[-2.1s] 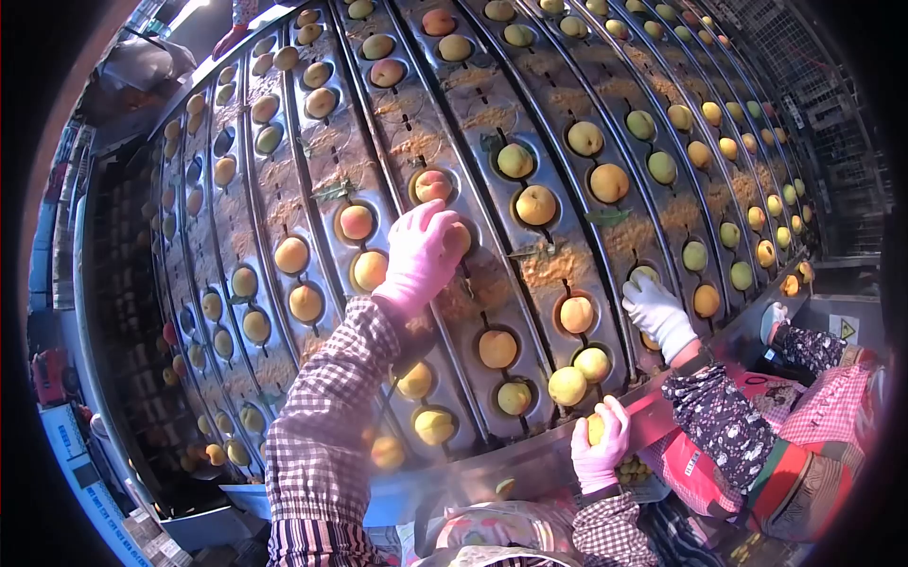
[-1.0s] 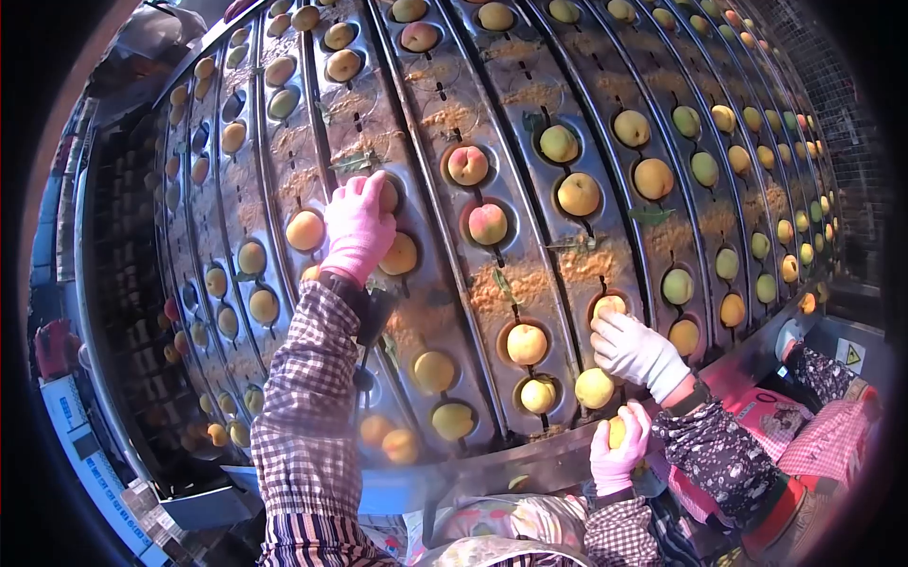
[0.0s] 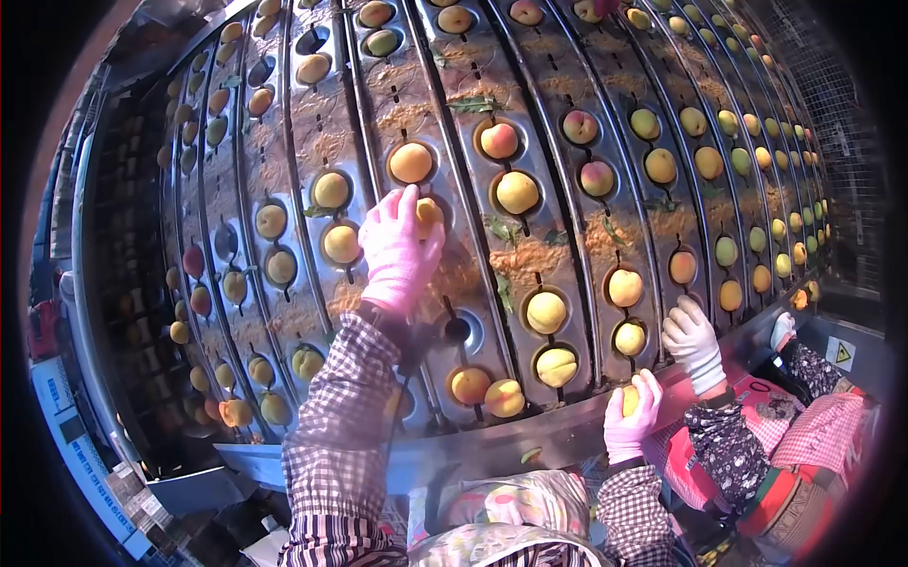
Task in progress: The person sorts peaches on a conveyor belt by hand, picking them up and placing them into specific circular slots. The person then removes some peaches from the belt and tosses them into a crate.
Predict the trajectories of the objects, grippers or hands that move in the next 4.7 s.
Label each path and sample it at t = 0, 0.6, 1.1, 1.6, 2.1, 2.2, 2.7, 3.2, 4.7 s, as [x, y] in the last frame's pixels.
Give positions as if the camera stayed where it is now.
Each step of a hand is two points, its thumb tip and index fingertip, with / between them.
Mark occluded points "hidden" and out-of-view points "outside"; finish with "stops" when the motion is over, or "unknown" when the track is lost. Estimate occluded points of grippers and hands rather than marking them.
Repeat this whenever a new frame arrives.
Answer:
yellow-green peach: [631, 401] [631, 399] [630, 398] [629, 399] [630, 398] [626, 401] [579, 417] [553, 425] [555, 424]
left hand: [434, 228]/[414, 185] [425, 240]/[430, 199] [424, 237]/[433, 199] [427, 173]/[395, 138] [427, 179]/[406, 144] [426, 177]/[409, 146] [332, 210]/[331, 169] [331, 224]/[311, 196] [263, 233]/[249, 214]
right hand: [620, 390]/[638, 378] [621, 389]/[637, 377] [620, 389]/[637, 377] [620, 389]/[637, 377] [620, 390]/[637, 377] [617, 391]/[634, 378] [570, 406]/[586, 395] [544, 415]/[560, 404] [546, 413]/[562, 403]

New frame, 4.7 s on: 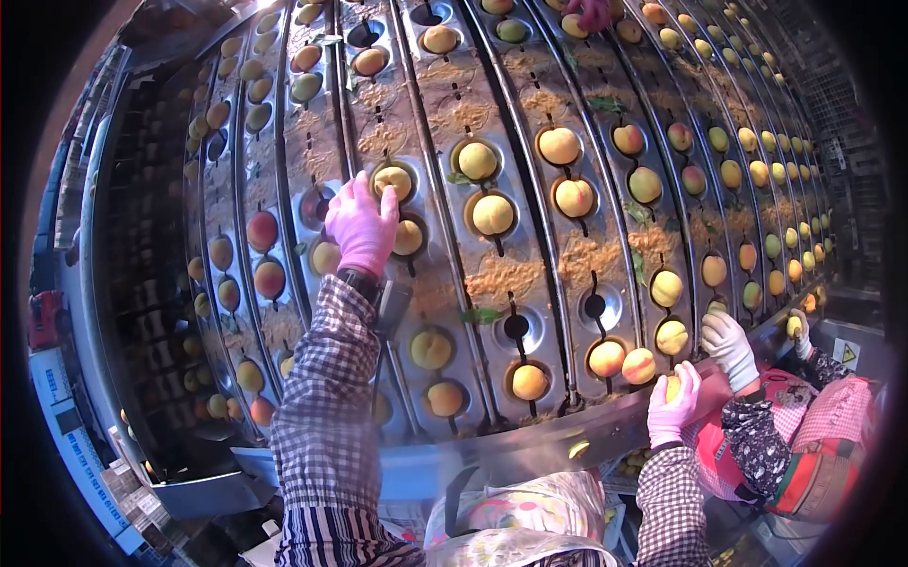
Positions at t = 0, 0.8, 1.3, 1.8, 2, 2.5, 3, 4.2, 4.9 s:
yellow-green peach: [674, 388] [660, 394] [618, 412] [611, 416] [611, 413] [613, 414] [614, 414] [559, 431] [529, 440]
left hand: [384, 196]/[367, 173] [319, 280]/[311, 238] [324, 279]/[303, 245] [269, 297]/[252, 266] [275, 298]/[252, 266] [273, 287]/[253, 260] [252, 270]/[263, 266] [256, 265]/[253, 246] [272, 297]/[263, 266]
right hand: [665, 379]/[679, 368] [650, 384]/[665, 373] [610, 402]/[626, 389] [603, 405]/[619, 393] [604, 404]/[620, 392] [606, 402]/[622, 390] [606, 401]/[621, 391] [552, 420]/[569, 410] [524, 427]/[538, 418]

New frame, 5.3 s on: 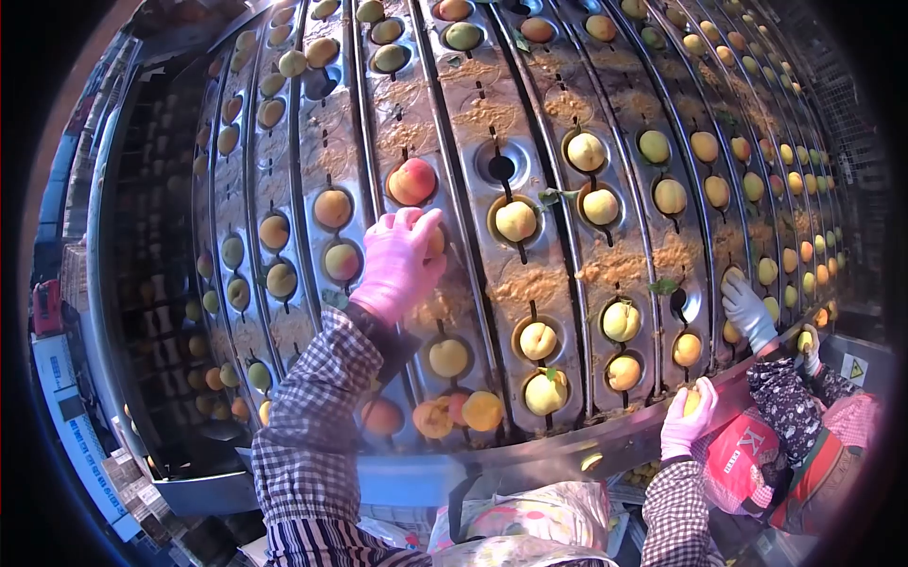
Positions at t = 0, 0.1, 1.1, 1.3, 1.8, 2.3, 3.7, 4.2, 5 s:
yellow-green peach: [692, 403] [692, 402] [694, 400] [694, 400] [670, 412] [487, 403] [643, 453] [552, 429] [395, 406]
orange peach half: [434, 417] [434, 417] [434, 417] [434, 417] [445, 415] hidden hidden hidden [497, 477]
orange peach half: [481, 411] [481, 411] [481, 411] [481, 411] [484, 409] hidden hidden [541, 470] [541, 470]
left hand: [435, 260]/[438, 215] [428, 221]/[413, 180] [395, 285]/[379, 251] [420, 398]/[413, 369] [475, 431]/[462, 393] [478, 427]/[469, 401] [596, 471]/[611, 445] [517, 457]/[495, 409] [418, 418]/[416, 390]
right hand: [685, 392]/[700, 381] [685, 392]/[700, 381] [686, 388]/[702, 377] [685, 388]/[701, 378] [662, 398]/[679, 389] [490, 419]/[481, 383] [676, 439]/[654, 426] [586, 413]/[557, 385] [394, 424]/[382, 383]

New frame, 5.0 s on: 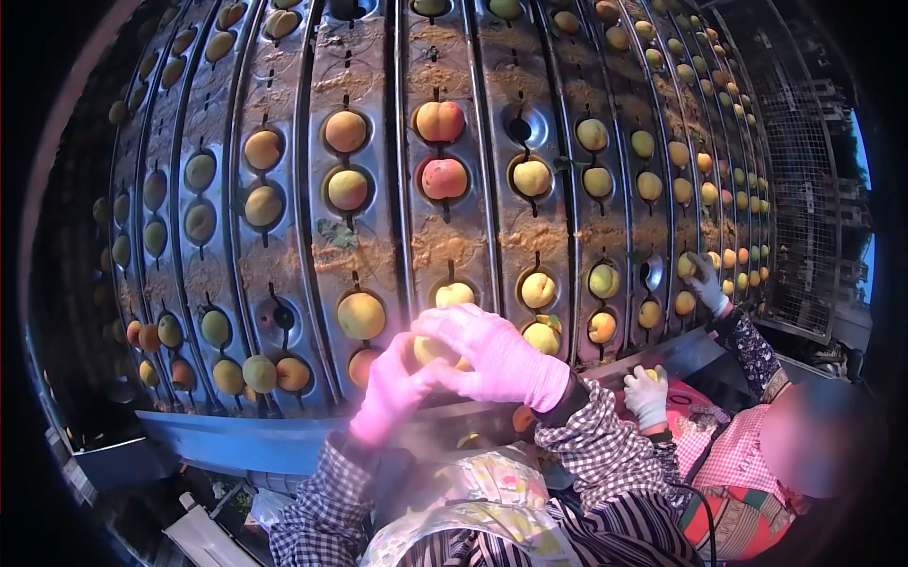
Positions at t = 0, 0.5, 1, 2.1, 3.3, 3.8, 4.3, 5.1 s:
yellow-green peach: [437, 350] [482, 193] [524, 123] stops
greenish peach: [260, 373] [260, 373] [260, 373] [263, 346] [277, 325] stops
left hand: [443, 364]/[427, 335] [332, 340]/[323, 309] [250, 424]/[240, 405] [266, 372]/[239, 334] [181, 414]/[173, 420] [173, 410]/[165, 418] [185, 412]/[180, 413] [176, 410]/[166, 420]
right hand: [435, 370]/[421, 325] [479, 222]/[492, 172] [521, 135]/[537, 107] [490, 252]/[498, 215] [460, 196]/[461, 151] [521, 179]/[547, 161] [514, 124]/[539, 115] [330, 156]/[338, 118]

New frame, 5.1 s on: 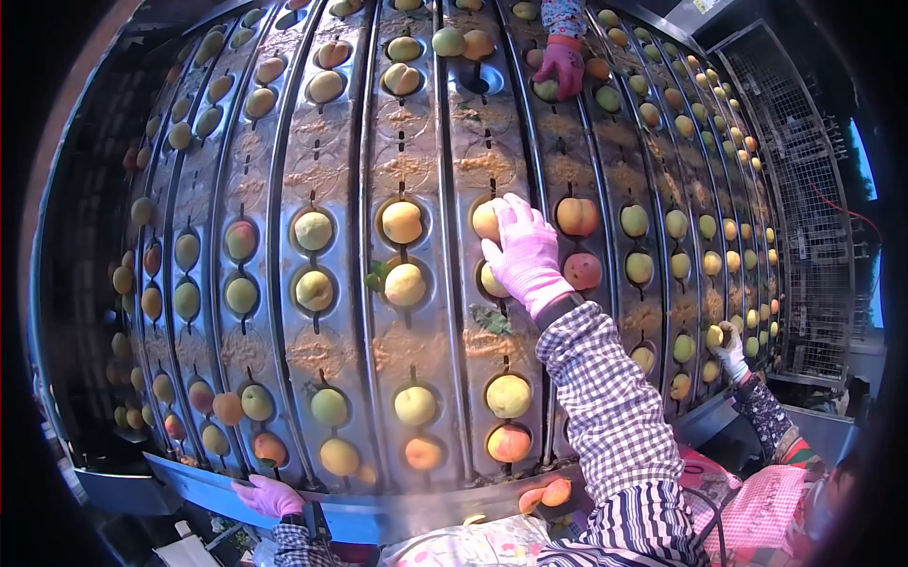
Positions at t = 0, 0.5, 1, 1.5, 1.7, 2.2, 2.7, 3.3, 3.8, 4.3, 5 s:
left hand: [246, 475]/[230, 483] [248, 474]/[231, 482] [231, 468]/[216, 477] [204, 460]/[191, 468] [204, 459]/[190, 467] [203, 458]/[190, 467] [204, 458]/[189, 466] [205, 459]/[189, 466] [203, 459]/[187, 465] [181, 451]/[167, 457] [172, 446]/[158, 451]
right hand: [486, 241]/[497, 204] [486, 238]/[506, 203] [493, 291]/[504, 253] [489, 291]/[511, 258] [491, 296]/[513, 261] [488, 293]/[503, 262] [407, 308]/[416, 267] [381, 260]/[406, 239] [408, 242]/[404, 204] [306, 253]/[294, 213] [302, 301]/[317, 275]

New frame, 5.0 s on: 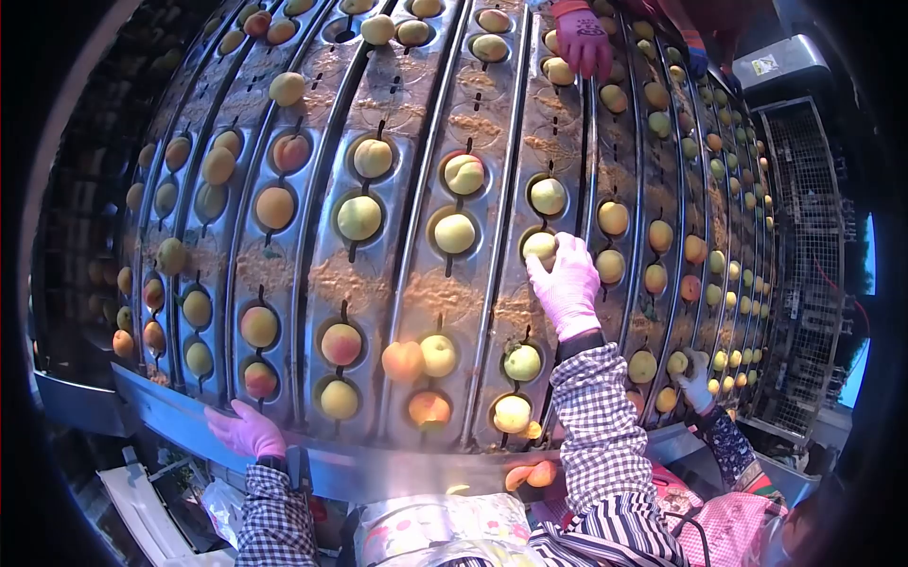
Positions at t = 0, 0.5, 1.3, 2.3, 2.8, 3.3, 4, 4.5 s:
orange peach: [403, 361] [403, 361] [403, 361] [403, 361] [403, 361] [403, 361] [403, 361] [452, 380]
left hand: [232, 402]/[205, 407] [231, 403]/[203, 411] [233, 402]/[203, 410] [203, 386]/[180, 396] [193, 376]/[160, 378] [181, 370]/[149, 379] stops
right hand: [533, 259]/[556, 239] [503, 257]/[512, 214] [443, 242]/[456, 208] [325, 235]/[333, 199] [446, 367]/[489, 330] [486, 396]/[552, 378] [456, 402]/[498, 373] [440, 403]/[472, 362]

